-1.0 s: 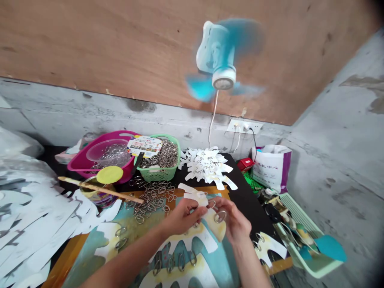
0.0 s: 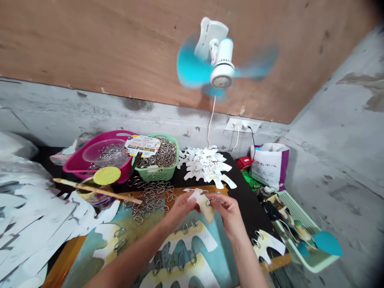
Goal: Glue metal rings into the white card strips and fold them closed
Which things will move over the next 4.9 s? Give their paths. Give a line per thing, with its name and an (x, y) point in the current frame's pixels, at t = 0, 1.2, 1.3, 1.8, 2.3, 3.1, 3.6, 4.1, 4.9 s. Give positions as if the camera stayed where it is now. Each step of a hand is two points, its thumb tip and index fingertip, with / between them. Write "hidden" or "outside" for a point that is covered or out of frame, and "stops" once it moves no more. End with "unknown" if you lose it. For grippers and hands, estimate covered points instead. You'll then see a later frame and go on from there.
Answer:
left hand: (197, 198)/(201, 199) (208, 205)/(204, 194) (209, 206)/(203, 197) (207, 205)/(198, 201) (205, 204)/(198, 194) (202, 214)/(196, 198) (201, 203)/(205, 196) (202, 204)/(205, 207) (202, 205)/(204, 209)
right hand: (212, 201)/(210, 196) (211, 203)/(208, 204) stops

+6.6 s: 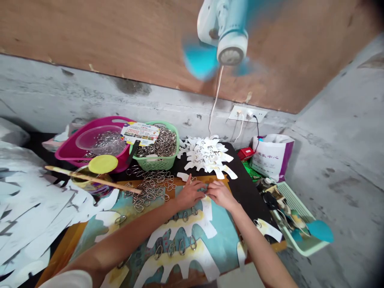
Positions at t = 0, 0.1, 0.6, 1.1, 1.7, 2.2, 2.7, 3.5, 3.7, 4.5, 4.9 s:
right hand: (207, 194)/(206, 196) (207, 193)/(206, 197) (207, 194)/(206, 197) (211, 197)/(209, 199) (207, 194)/(206, 198) (221, 190)/(220, 189) (211, 197)/(213, 192) (218, 197)/(214, 194) (208, 194)/(205, 195) (205, 198)/(204, 200) (209, 196)/(207, 196)

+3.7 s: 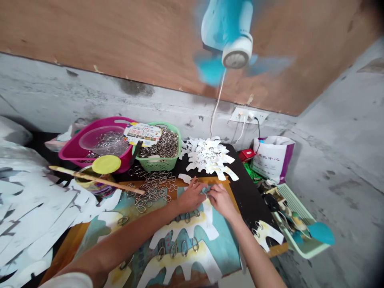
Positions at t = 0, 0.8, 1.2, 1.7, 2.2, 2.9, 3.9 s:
right hand: (210, 195)/(206, 196) (207, 198)/(206, 201) (211, 197)/(209, 197) (209, 195)/(207, 197) (207, 198)/(206, 201) (209, 197)/(206, 198) (211, 200)/(209, 204)

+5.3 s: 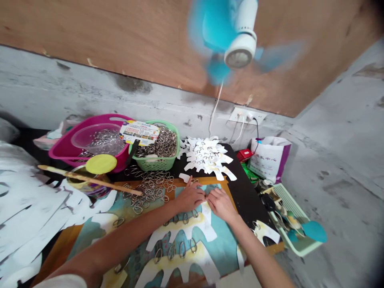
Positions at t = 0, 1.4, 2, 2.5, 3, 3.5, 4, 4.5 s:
right hand: (208, 199)/(209, 202) (211, 200)/(209, 203) (210, 198)/(209, 202) (211, 198)/(208, 198) (207, 197)/(206, 200) (212, 199)/(210, 203) (215, 203)/(210, 199) (210, 207)/(207, 195)

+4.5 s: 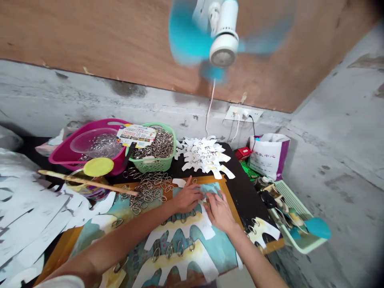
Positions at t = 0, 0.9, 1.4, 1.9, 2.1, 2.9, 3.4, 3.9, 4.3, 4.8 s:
left hand: (199, 199)/(205, 200) (197, 195)/(208, 191) (204, 195)/(212, 192) (196, 199)/(208, 190) (200, 197)/(210, 192) (199, 196)/(207, 192) (199, 192)/(205, 185) (170, 213)/(174, 212) (181, 203)/(185, 200) (189, 192)/(192, 190)
right hand: (208, 206)/(204, 193) (208, 208)/(202, 202) (210, 208)/(206, 204) (206, 204)/(203, 204) (208, 206)/(203, 207) (217, 195)/(215, 190) (222, 205)/(222, 197) (220, 237)/(216, 221) (222, 224)/(215, 211) (211, 205)/(207, 197)

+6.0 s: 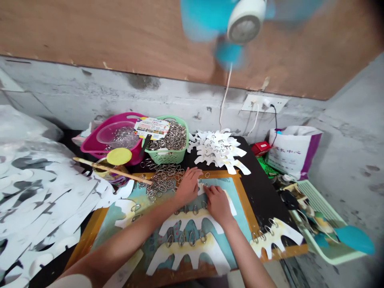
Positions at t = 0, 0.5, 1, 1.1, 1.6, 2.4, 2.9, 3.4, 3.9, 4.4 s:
left hand: (196, 184)/(204, 176) (195, 188)/(205, 180) (196, 188)/(208, 181) (195, 187)/(207, 179) (193, 188)/(201, 182) (194, 192)/(199, 191) (194, 192)/(199, 192) (192, 192)/(201, 185) (197, 191)/(206, 186) (204, 187)/(203, 190)
right hand: (210, 197)/(203, 185) (211, 198)/(204, 187) (210, 191)/(205, 188) (208, 190)/(205, 187) (203, 189)/(203, 189) (204, 188)/(203, 188) (206, 187)/(204, 189) (208, 195)/(200, 187) (212, 196)/(207, 185) (208, 192)/(206, 191)

